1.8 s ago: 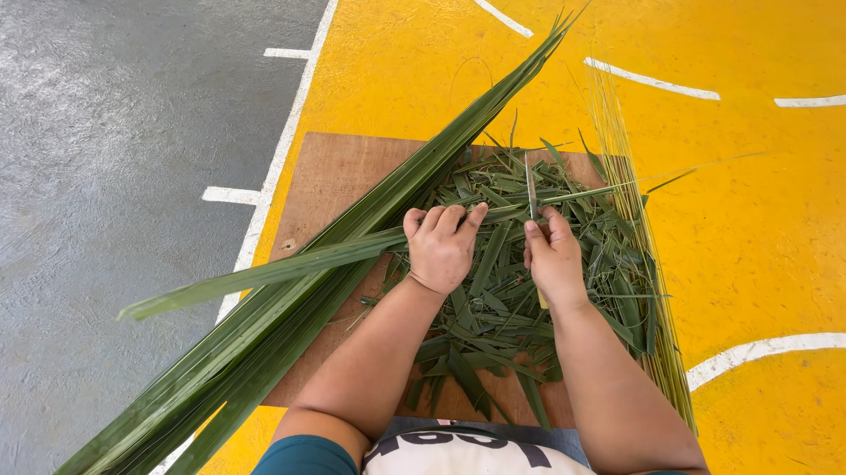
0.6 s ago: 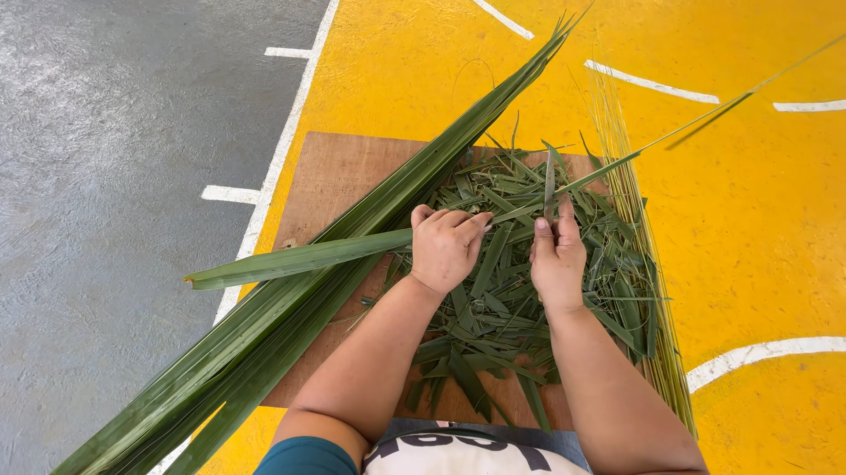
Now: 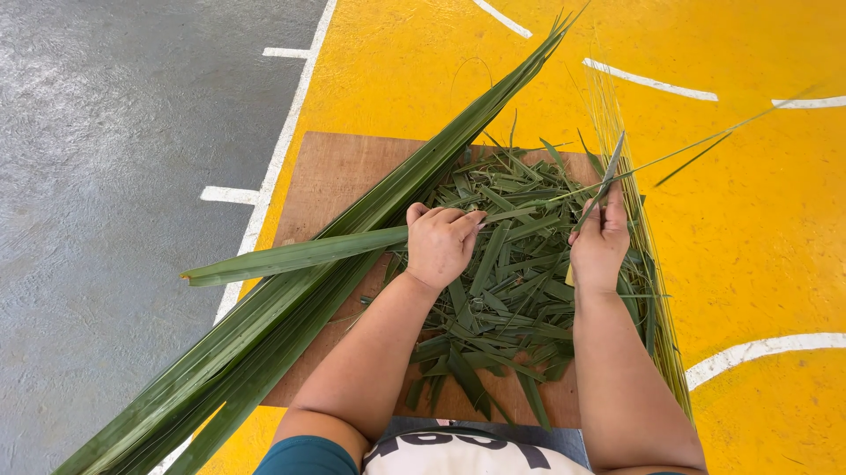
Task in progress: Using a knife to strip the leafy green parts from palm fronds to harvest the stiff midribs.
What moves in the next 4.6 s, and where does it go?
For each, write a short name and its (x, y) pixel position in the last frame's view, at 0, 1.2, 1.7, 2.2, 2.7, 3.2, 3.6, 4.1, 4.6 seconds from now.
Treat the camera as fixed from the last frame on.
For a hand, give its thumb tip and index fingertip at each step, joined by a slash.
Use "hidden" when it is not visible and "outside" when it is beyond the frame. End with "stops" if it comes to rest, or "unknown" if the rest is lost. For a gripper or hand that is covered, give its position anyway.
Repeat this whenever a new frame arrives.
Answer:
knife with yellow handle: (595, 205) (490, 244) (493, 242) (492, 241) (486, 246) (553, 206) (490, 245) (499, 241) (509, 232)
single palm leaflet with midrib: (494, 218) (459, 206) (465, 204) (468, 212) (461, 202) (459, 203) (465, 204) (441, 227) (454, 221)
left hand: (476, 224)/(483, 216) (455, 211)/(451, 204) (456, 214)/(449, 199) (464, 221)/(472, 214) (457, 212)/(460, 209) (457, 211)/(458, 212) (459, 214)/(456, 210) (470, 227)/(473, 224) (468, 223)/(472, 221)
right hand: (591, 204)/(613, 174) (486, 252)/(486, 238) (489, 246)/(487, 237) (487, 242)/(478, 237) (480, 249)/(477, 243) (544, 211)/(555, 204) (490, 249)/(490, 238) (494, 244)/(492, 244) (502, 237)/(512, 228)

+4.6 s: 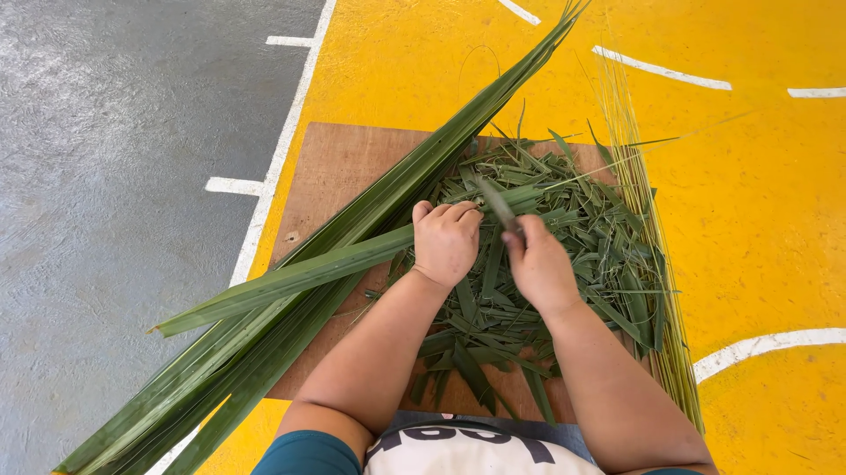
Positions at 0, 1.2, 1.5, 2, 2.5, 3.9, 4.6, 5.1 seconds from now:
knife with yellow handle: (514, 228) (503, 240) (512, 233) (569, 205) (495, 246) (522, 232) (596, 202) (501, 245)
single palm leaflet with midrib: (459, 218) (465, 214) (468, 216) (469, 214) (457, 210) (498, 224) (547, 206) (526, 190)
left hand: (473, 219)/(477, 217) (468, 218)/(473, 219) (473, 219)/(478, 220) (468, 218)/(471, 218) (461, 208)/(460, 206) (486, 224)/(486, 225) (484, 234)/(477, 230) (473, 216)/(465, 220)
right hand: (507, 233)/(517, 224) (499, 246)/(501, 245) (505, 240)/(516, 235) (563, 210)/(575, 210) (492, 250)/(498, 242) (524, 222)/(511, 211) (599, 193)/(587, 181) (497, 243)/(494, 219)

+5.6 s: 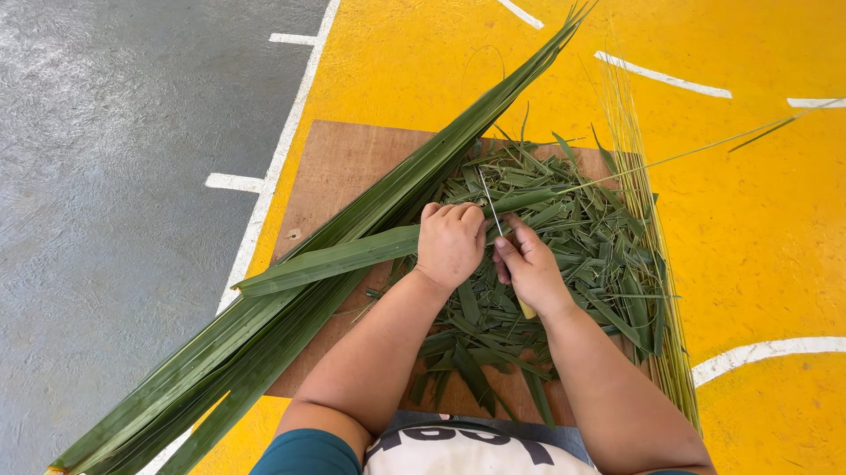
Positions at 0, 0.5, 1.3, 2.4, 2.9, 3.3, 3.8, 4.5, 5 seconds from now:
knife with yellow handle: (502, 239) (498, 241) (535, 205) (507, 239) (523, 223) (544, 219) (550, 222) (507, 239) (517, 228)
single palm leaflet with midrib: (542, 195) (541, 193) (535, 191) (533, 198) (537, 197) (536, 192) (585, 191) (571, 195) (572, 193)
left hand: (483, 224)/(479, 220) (478, 219)/(473, 223) (478, 217)/(469, 224) (480, 220)/(478, 219) (482, 221)/(479, 217) (479, 217)/(475, 210) (483, 213)/(477, 203) (477, 213)/(480, 208) (482, 215)/(482, 210)
right hand: (498, 243)/(497, 216) (494, 248)/(501, 215) (530, 224)/(539, 206) (502, 244)/(506, 236) (517, 232)/(527, 222) (545, 218)/(551, 203) (551, 215)/(544, 219) (502, 245)/(501, 221) (512, 234)/(519, 224)

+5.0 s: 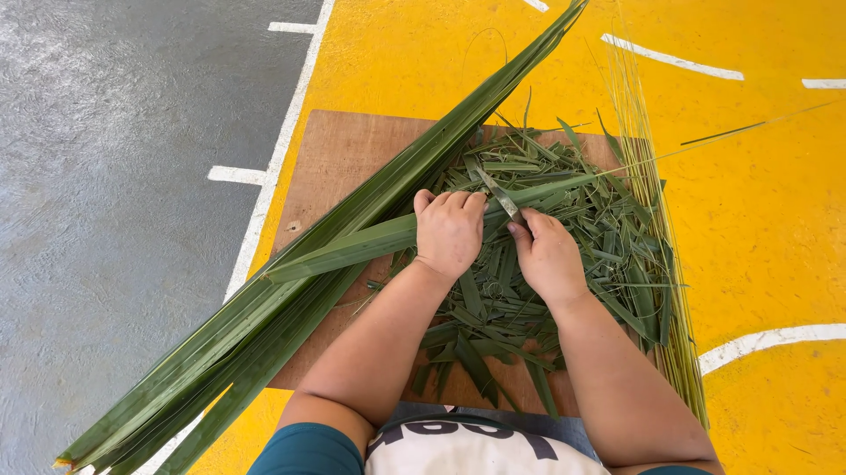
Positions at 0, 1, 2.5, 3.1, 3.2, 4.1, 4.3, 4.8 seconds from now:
knife with yellow handle: (517, 219) (521, 228) (564, 187) (599, 185) (600, 185) (563, 207) (562, 202) (534, 218)
single palm leaflet with midrib: (572, 182) (593, 168) (585, 157) (590, 167) (589, 168) (560, 134) (561, 134) (616, 181)
left hand: (482, 207)/(481, 202) (497, 220)/(484, 193) (489, 219)/(492, 186) (487, 222)/(488, 183) (487, 221)/(488, 181) (459, 208)/(455, 168) (452, 216)/(450, 167) (486, 240)/(489, 176)
right hand: (512, 225)/(519, 215) (515, 225)/(503, 214) (556, 202)/(573, 172) (590, 196)/(612, 167) (591, 197)/(613, 167) (564, 210)/(616, 164) (549, 216)/(593, 168) (537, 219)/(525, 199)

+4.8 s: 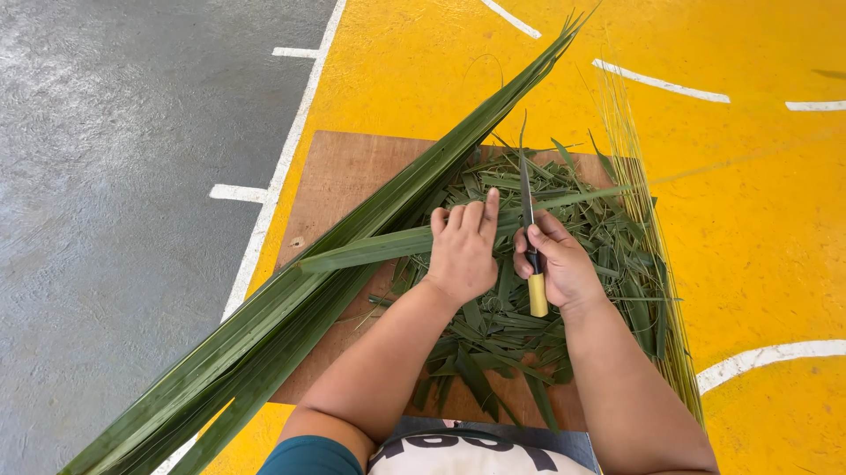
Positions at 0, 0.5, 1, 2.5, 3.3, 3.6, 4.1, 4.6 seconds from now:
knife with yellow handle: (530, 228) (537, 230) (512, 245) (558, 218) (640, 202) (570, 214) (508, 244) (509, 246)
single palm leaflet with midrib: (609, 193) (617, 195) (590, 166) (582, 166) (571, 158) (574, 155) (576, 157) (575, 163)
left hand: (484, 249)/(487, 187) (476, 211)/(470, 218) (473, 214)/(467, 216) (476, 218)/(472, 217) (466, 210)/(463, 210) (465, 210)/(462, 212) (468, 213)/(463, 211) (472, 215)/(466, 217)
right hand: (533, 229)/(522, 210) (537, 230)/(523, 214) (511, 254)/(518, 210) (550, 223)/(592, 184) (629, 211)/(677, 185) (565, 218)/(600, 181) (505, 251)/(522, 205) (506, 253)/(522, 204)

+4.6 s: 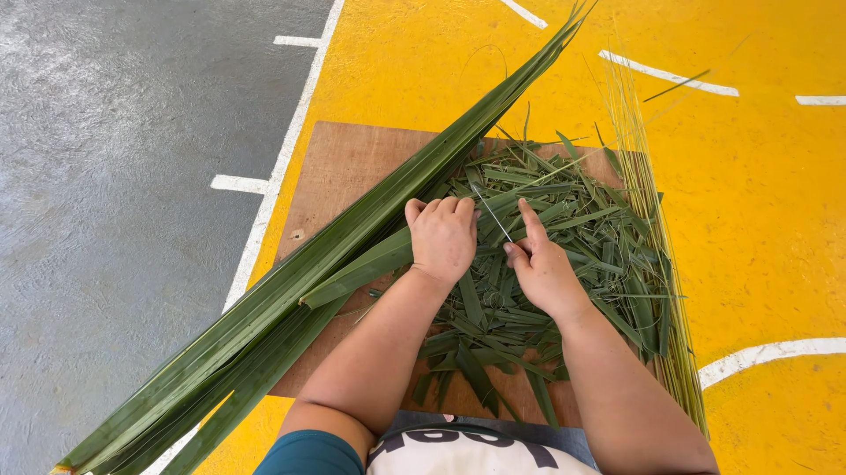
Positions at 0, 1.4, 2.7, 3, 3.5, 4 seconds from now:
knife with yellow handle: (512, 243) (526, 230) (507, 234) stops
single palm leaflet with midrib: (579, 158) (596, 175) (568, 145) (582, 148) stops
right hand: (508, 249)/(525, 200) (517, 238)/(548, 188) (509, 240)/(537, 194) (500, 244)/(505, 208) stops

